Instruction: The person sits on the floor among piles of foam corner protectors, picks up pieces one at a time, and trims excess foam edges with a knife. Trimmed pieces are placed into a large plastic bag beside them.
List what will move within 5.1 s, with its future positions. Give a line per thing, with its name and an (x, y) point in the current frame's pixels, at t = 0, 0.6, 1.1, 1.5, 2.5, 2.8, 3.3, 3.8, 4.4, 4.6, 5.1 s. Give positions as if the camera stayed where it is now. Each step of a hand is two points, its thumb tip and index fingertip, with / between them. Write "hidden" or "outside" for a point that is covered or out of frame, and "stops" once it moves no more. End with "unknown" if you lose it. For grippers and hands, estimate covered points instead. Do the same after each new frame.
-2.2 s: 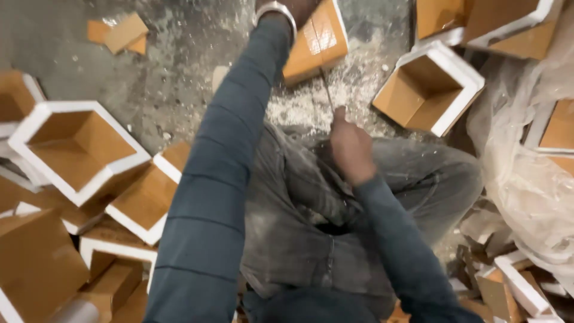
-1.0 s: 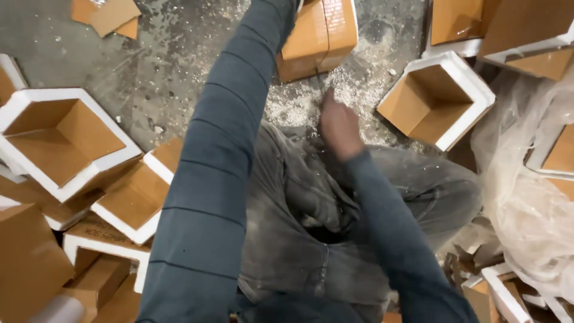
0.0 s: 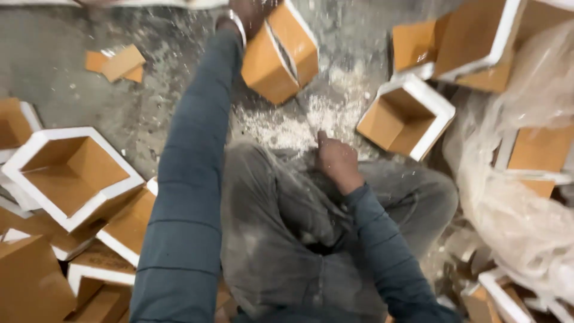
knife with pale handle: (309, 121) (311, 159) (311, 159) (311, 159) (311, 159) (311, 159) (302, 131) (374, 144) (330, 86) (328, 86) (327, 98)
foam and cardboard corner protector: hidden (289, 117) (289, 127) (293, 138) hidden hidden hidden hidden hidden hidden hidden
foam and cardboard corner protector: (478, 43) (478, 43) (478, 43) (478, 43) (449, 4) (326, 80) (303, 29) (302, 36) (307, 54) stops
right hand: (319, 152)/(324, 135) (394, 182)/(418, 161) (534, 283)/(543, 275) (311, 175)/(318, 140) (427, 50)/(463, 25) (364, 125)/(369, 88) (311, 152)/(315, 131) (368, 143)/(371, 131) (333, 125)/(340, 114) (331, 123)/(340, 112) (336, 135)/(340, 124)

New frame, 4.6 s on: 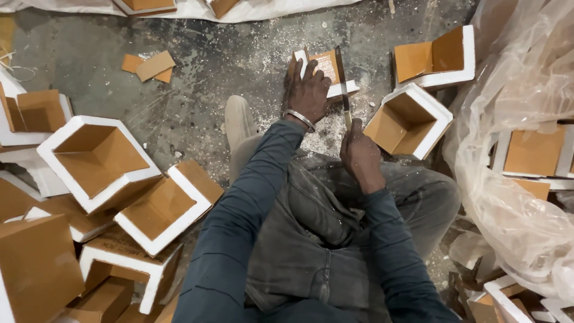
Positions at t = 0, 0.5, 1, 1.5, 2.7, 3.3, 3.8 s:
knife with pale handle: (345, 100) (344, 111) (339, 108) (337, 110) (327, 111) (328, 140) (332, 148)
foam and cardboard corner protector: (325, 75) (323, 75) (323, 77) (322, 76) (315, 106) (315, 108) (320, 106)
left hand: (329, 95)/(327, 85) (322, 91)/(322, 86) (319, 92)/(320, 88) (324, 95)/(320, 87) (316, 105)/(307, 86) (351, 90)/(319, 90) (346, 88)/(319, 88)
right hand: (347, 133)/(355, 124) (351, 144)/(354, 135) (343, 136)/(350, 121) (344, 139)/(348, 127) (326, 131)/(336, 119) (339, 166)/(341, 156) (338, 173)/(341, 168)

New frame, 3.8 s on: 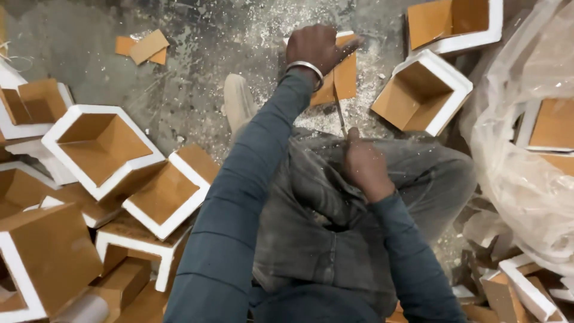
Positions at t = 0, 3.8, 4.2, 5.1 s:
knife with pale handle: (341, 115) (318, 99) (322, 85) (338, 168)
foam and cardboard corner protector: (327, 70) hidden (314, 52) (285, 102)
right hand: (347, 141)/(351, 136) (322, 120)/(326, 112) (318, 103)/(323, 94) (330, 124)/(342, 96)

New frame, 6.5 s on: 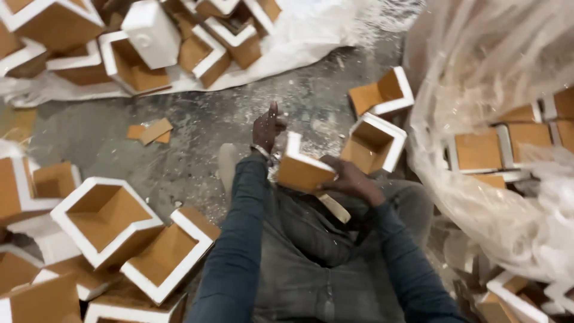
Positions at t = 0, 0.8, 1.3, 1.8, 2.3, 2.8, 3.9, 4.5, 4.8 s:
knife with pale handle: (333, 206) (333, 206) (333, 206) (333, 206) (333, 206) (333, 206) (345, 153) (343, 135) (334, 141)
foam and cardboard corner protector: (373, 144) (366, 152) (310, 125) (311, 141) (307, 142) (331, 131) (293, 102) (291, 115) (292, 114)
left hand: (274, 106)/(286, 116) (280, 106)/(286, 114) (276, 100)/(291, 103) (281, 97)/(292, 95) (289, 101)/(304, 103) (310, 141)/(314, 118) (295, 120)/(284, 104) (300, 133)/(297, 115) (297, 128)/(297, 116)
right hand: (320, 184)/(322, 158) (373, 144)/(380, 121) (332, 123)/(326, 109) (323, 128)/(335, 116) (320, 153)/(330, 112) (354, 152)/(349, 138) (347, 170)/(355, 152) (335, 164)/(341, 155) (333, 159)/(337, 152)

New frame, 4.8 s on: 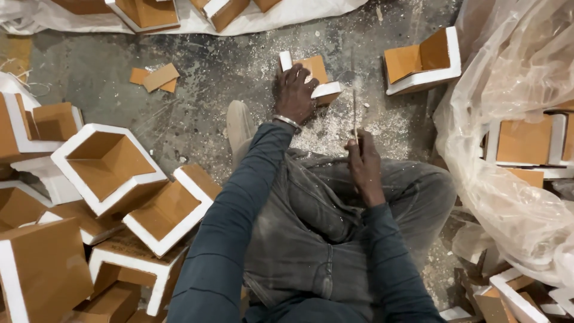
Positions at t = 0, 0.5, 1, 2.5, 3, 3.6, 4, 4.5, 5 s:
knife with pale handle: (355, 121) (323, 94) (322, 89) (323, 105) (319, 101) (321, 104) (323, 112) (323, 118) (325, 120)
foam and cardboard corner protector: (310, 79) (308, 78) (307, 76) (307, 74) (308, 75) (313, 100) (312, 100) (315, 99) (313, 91)
left hand: (314, 97)/(315, 83) (311, 91)/(311, 84) (308, 90)/(312, 82) (307, 91)/(309, 84) (306, 93)/(308, 86) (312, 98)/(303, 81) (345, 84)/(318, 79) (346, 78)/(319, 79) (340, 66)/(311, 73)
right hand: (350, 140)/(356, 132) (331, 130)/(335, 114) (328, 129)/(336, 112) (324, 133)/(331, 123) (320, 126)/(327, 112) (322, 118)/(328, 113) (322, 125)/(328, 117) (328, 136)/(332, 126) (327, 141)/(335, 131)

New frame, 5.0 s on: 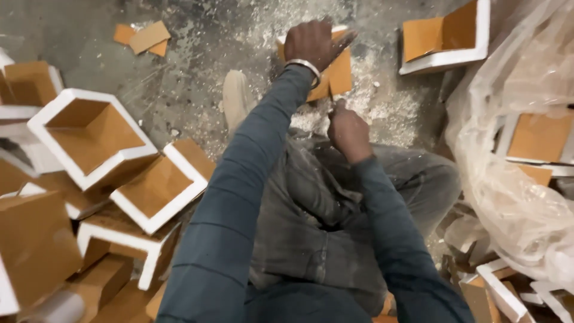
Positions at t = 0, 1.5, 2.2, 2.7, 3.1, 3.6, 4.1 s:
knife with pale handle: (332, 99) (330, 105) (333, 117) (329, 110) (329, 123) (326, 124) (324, 120)
left hand: (353, 37)/(320, 42) (346, 30)/(318, 40) (344, 36)/(317, 45) (342, 28)/(315, 36) (341, 34)/(316, 38) (339, 34)/(318, 31) (341, 31)/(318, 32)
right hand: (330, 121)/(340, 111) (339, 127)/(344, 118) (337, 138)/(343, 132) (335, 134)/(338, 127) (337, 149)/(339, 138) (332, 154)/(336, 146) (330, 145)/(333, 138)

